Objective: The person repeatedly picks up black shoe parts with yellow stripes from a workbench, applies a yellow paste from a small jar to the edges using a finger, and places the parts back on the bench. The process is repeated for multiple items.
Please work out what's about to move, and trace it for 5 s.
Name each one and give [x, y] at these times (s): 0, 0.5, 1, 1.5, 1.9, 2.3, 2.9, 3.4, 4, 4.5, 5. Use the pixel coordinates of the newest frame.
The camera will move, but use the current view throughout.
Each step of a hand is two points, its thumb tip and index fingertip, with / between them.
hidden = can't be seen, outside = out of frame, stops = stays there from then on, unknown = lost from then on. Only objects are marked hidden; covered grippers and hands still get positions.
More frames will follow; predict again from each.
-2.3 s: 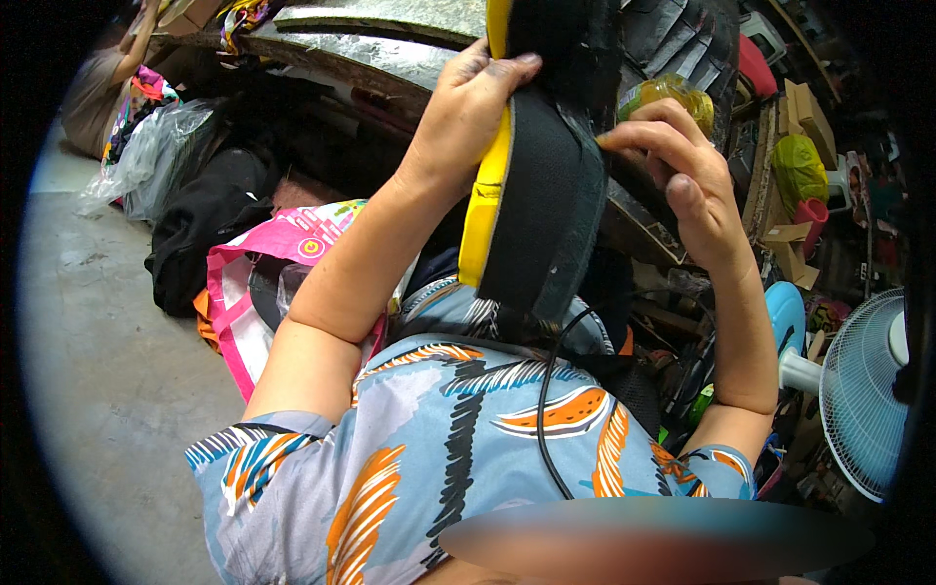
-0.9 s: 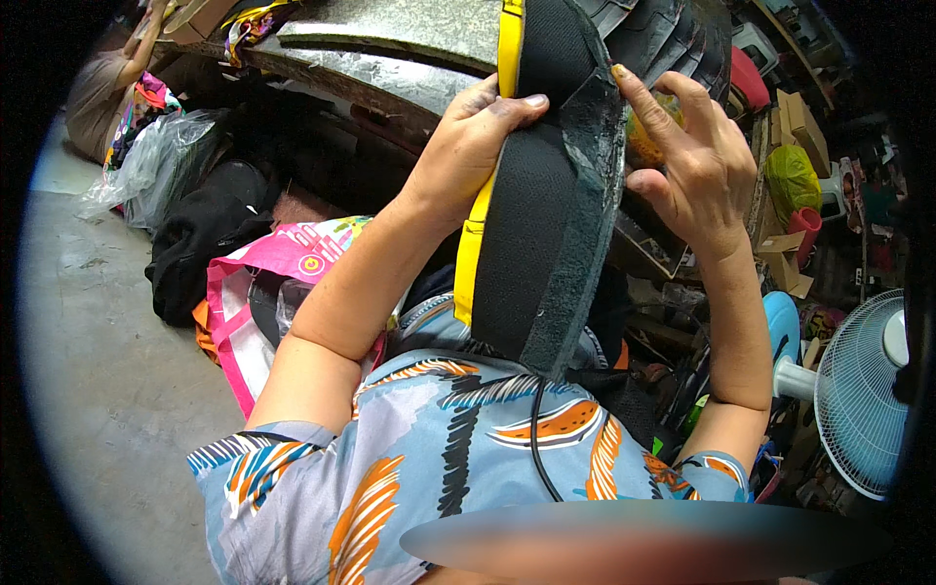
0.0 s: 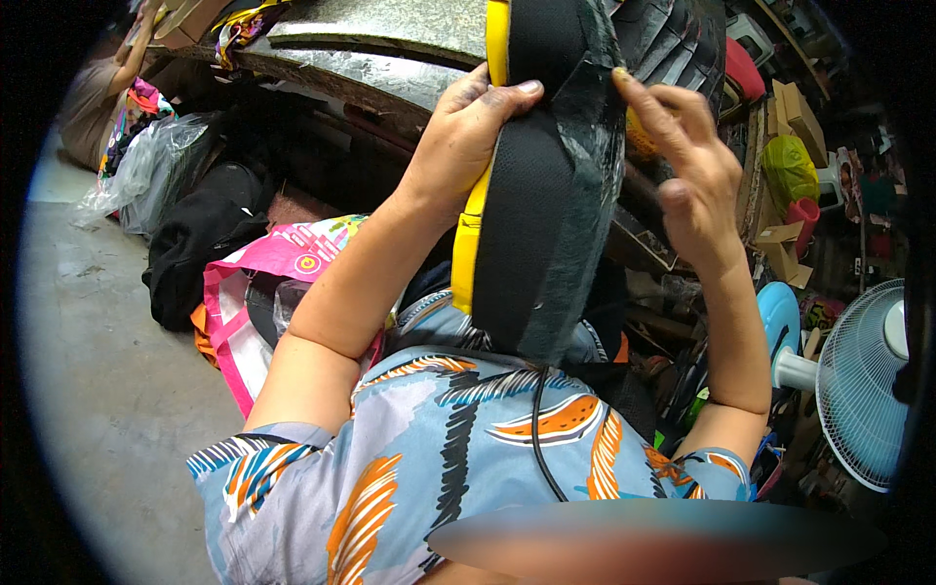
black shoe part with yellow stripe: [559, 117] [535, 66] [542, 40] [513, 16] [557, 14] [557, 19] [543, 33] [514, 63] [519, 47] [499, 24] [486, 21]
left hand: [520, 84]/[535, 78] [491, 44]/[531, 64] [497, 86]/[508, 65] [505, 86]/[515, 59] [531, 86]/[549, 57] [533, 79]/[551, 59] [526, 69]/[539, 52] [505, 64]/[508, 38] [526, 73]/[536, 62] [516, 69]/[526, 55] [526, 88]/[536, 63]
right hand: [675, 213]/[625, 86] [595, 191]/[591, 116] [674, 140]/[686, 106] [673, 139]/[692, 101] [803, 142]/[638, 74] [755, 147]/[609, 66] [733, 177]/[623, 88] [593, 286]/[584, 174] [628, 230]/[577, 111] [618, 289]/[581, 170] [616, 203]/[597, 111]

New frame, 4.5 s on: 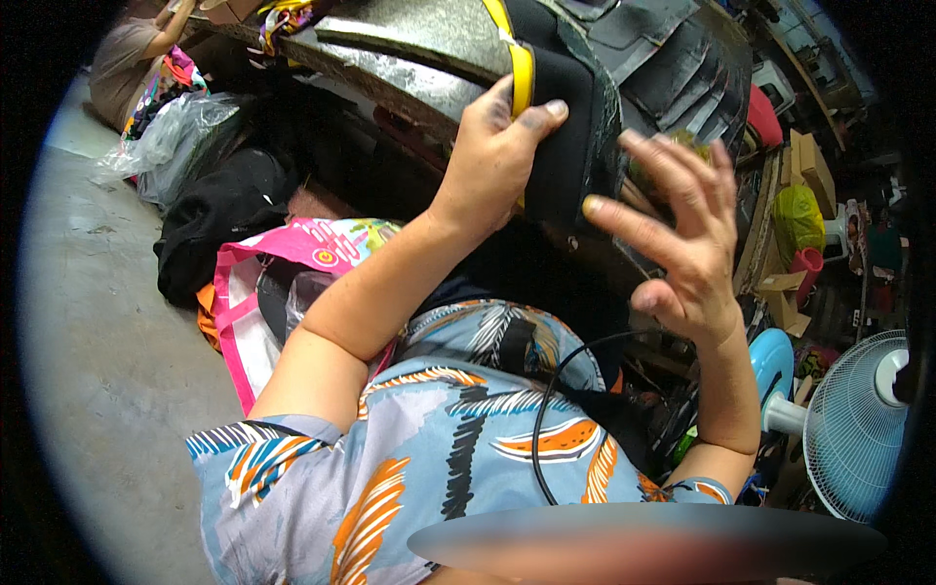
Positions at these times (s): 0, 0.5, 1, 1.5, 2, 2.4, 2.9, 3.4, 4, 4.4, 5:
black shoe part with yellow stripe: [563, 64] [523, 44] [277, 22] outside outside [368, 0] outside outside stops
black shoe part with yellow stripe: [641, 35] [641, 35] [641, 35] [641, 35] [641, 35] [641, 35] [641, 35] [652, 25] outside [669, 204] [685, 206]
left hand: [560, 103]/[571, 90] [567, 123]/[578, 100] [427, 79]/[421, 34] [440, 60]/[457, 27] [368, 32]/[383, 10] [348, 26]/[362, 10] [359, 3]/outside [638, 79]/[610, 0] outside/[578, 3] [418, 176]/[497, 161] [544, 209]/[599, 152]
right hand: [634, 319]/[608, 206] [640, 241]/[629, 152] [759, 224]/[739, 182] [746, 213]/[730, 186] [740, 211]/[726, 187] [737, 211]/[726, 186] [735, 212]/[725, 186] [733, 210]/[726, 187] [757, 208]/[795, 191] [718, 229]/[854, 207] [691, 249]/[756, 174]

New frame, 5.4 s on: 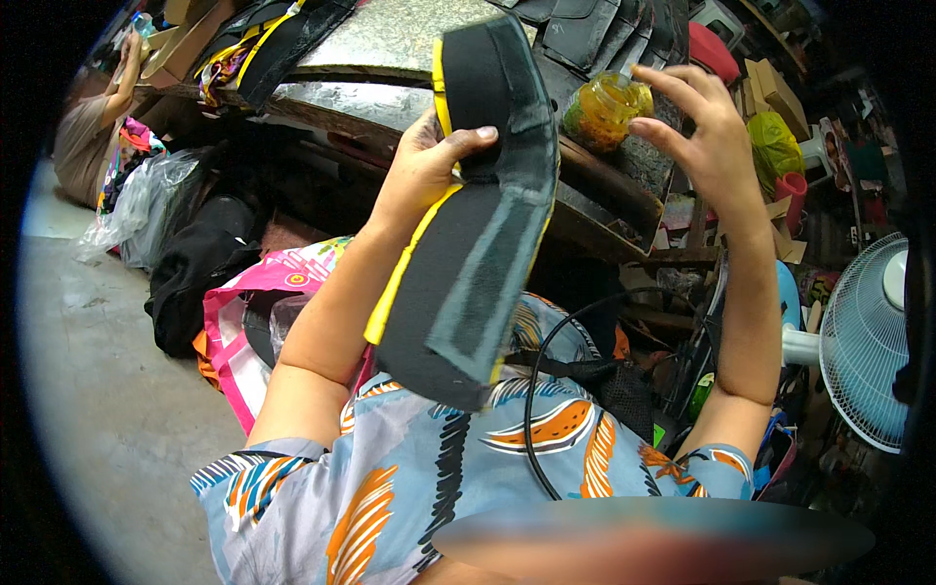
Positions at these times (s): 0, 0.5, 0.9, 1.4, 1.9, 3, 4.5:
black shoe part with yellow stripe: [505, 197] [500, 234] [501, 246] [503, 265] [502, 244] [501, 235] [508, 151]
left hand: [489, 131]/[490, 106] [504, 166]/[511, 140] [509, 175]/[518, 139] [525, 190]/[534, 140] [512, 167]/[518, 135] [506, 151]/[517, 118] [458, 64]/[474, 55]
right hand: [631, 127]/[638, 66] [617, 121]/[631, 73] [677, 135]/[655, 96] [703, 134]/[603, 109] [672, 230]/[567, 190] [600, 232]/[592, 151] [568, 193]/[549, 142]

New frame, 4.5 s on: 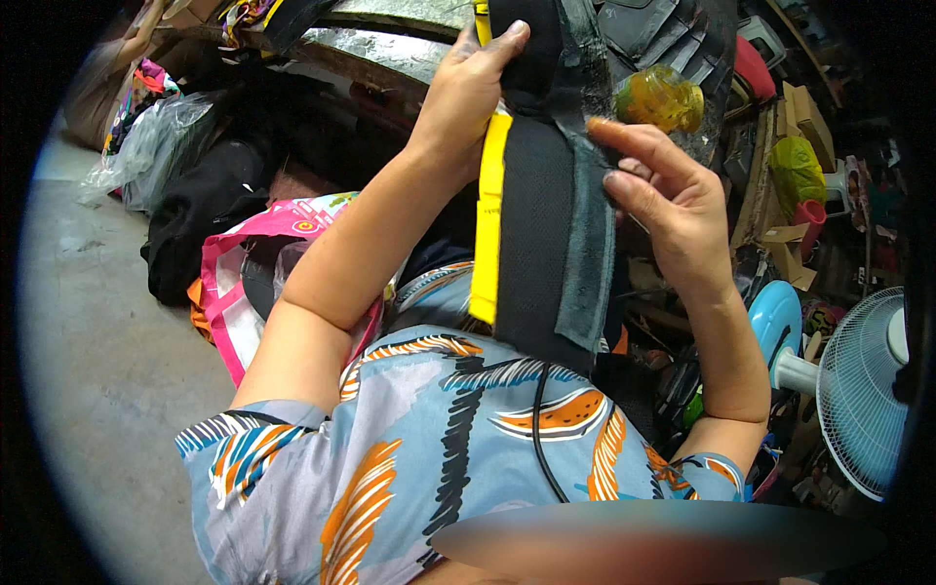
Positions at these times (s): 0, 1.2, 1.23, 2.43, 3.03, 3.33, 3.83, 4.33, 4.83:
black shoe part with yellow stripe: [556, 124] [546, 73] [549, 73] [573, 66] [563, 66] [513, 44] [533, 21] [527, 25] [527, 37]
left hand: [516, 27]/[531, 21] [541, 113]/[538, 94] [543, 115]/[540, 97] [558, 113]/[555, 96] [550, 112]/[545, 94] [525, 91]/[511, 65] [529, 86]/[524, 48] [524, 71]/[516, 43] [529, 72]/[525, 43]
right hand: [616, 179]/[602, 123] [684, 126]/[708, 103] [682, 133]/[706, 110] [685, 169]/[617, 103] [653, 211]/[591, 154] [686, 118]/[691, 89] [679, 115]/[683, 82] [654, 181]/[588, 109] [603, 195]/[573, 108]

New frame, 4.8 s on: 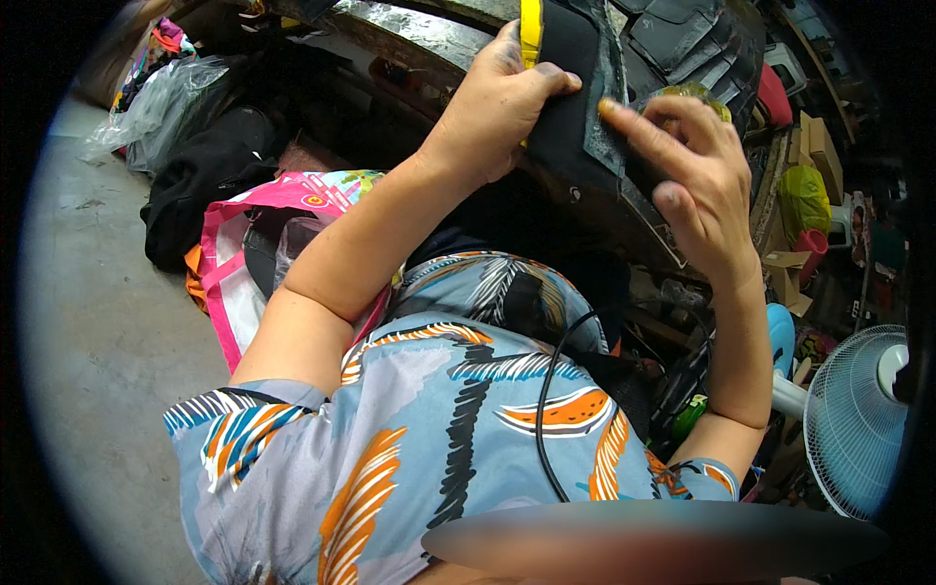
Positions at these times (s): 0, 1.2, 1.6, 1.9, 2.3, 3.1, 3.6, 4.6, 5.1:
black shoe part with yellow stripe: [573, 37] outside outside outside outside outside outside outside outside
left hand: [571, 71]/[569, 42] [504, 59]/[509, 26] [413, 19]/outside outside outside outside outside outside outside
right hand: [638, 202]/[613, 112] [691, 215]/[658, 148] [757, 175]/[740, 139] [748, 168]/[736, 138] stops

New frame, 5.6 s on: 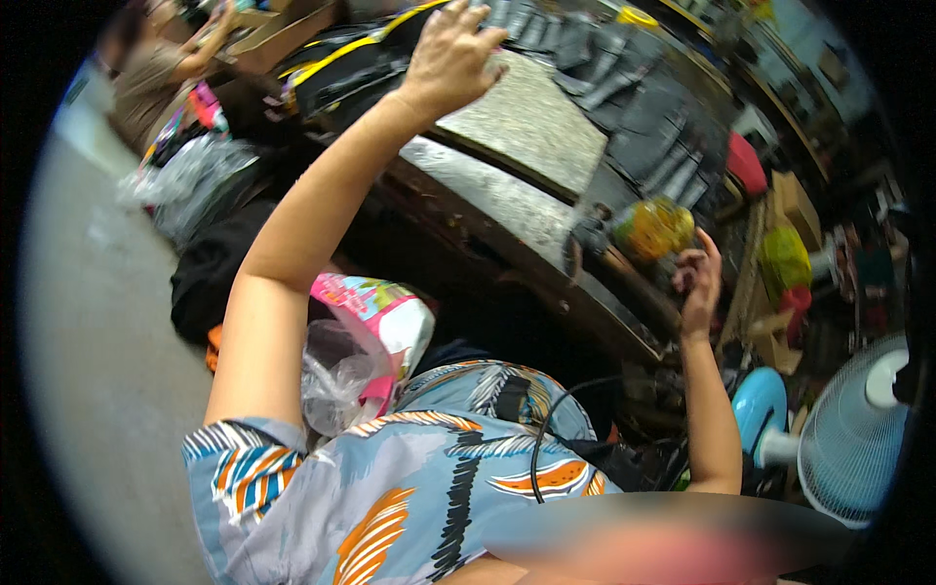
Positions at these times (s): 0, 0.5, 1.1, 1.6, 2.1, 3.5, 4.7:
black shoe part with yellow stripe: [651, 132] [653, 120] [575, 129] [535, 180] [467, 99] [550, 361] [547, 354]
left hand: [502, 69]/[501, 30] [660, 163]/[637, 89] [544, 179]/[517, 112] [431, 213]/[471, 172] [367, 101]/[360, 75] [598, 231]/[601, 221] [584, 221]/[586, 209]
right hand: [708, 259]/[699, 231] [708, 258]/[699, 231] [696, 248]/[702, 222] [643, 243]/[660, 204] [667, 263]/[690, 222] [653, 311]/[630, 255] [640, 344]/[619, 302]

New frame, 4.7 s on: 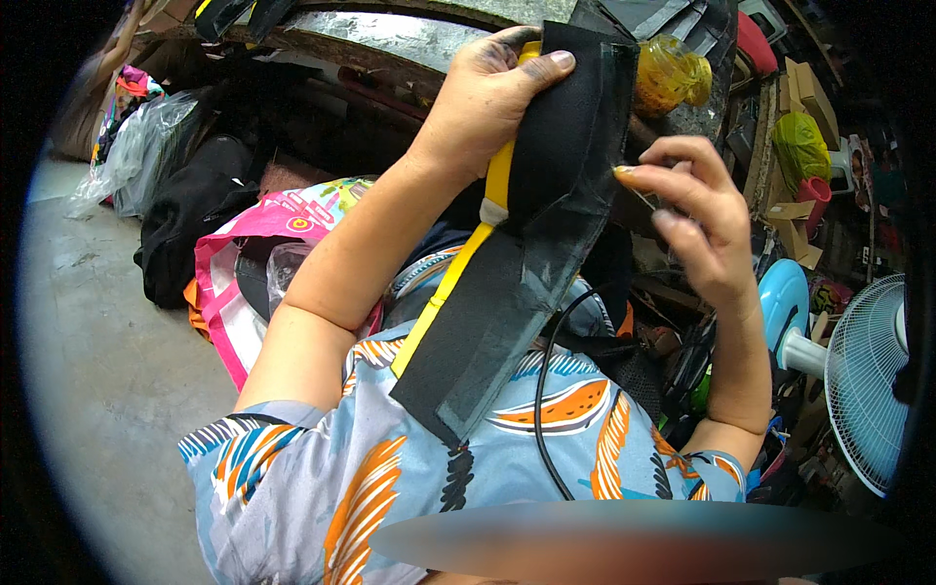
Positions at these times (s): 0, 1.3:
black shoe part with yellow stripe: [541, 234] [557, 184]
left hand: [569, 60]/[571, 50] [576, 79]/[586, 68]
right hand: [661, 219]/[629, 163] [633, 212]/[633, 111]

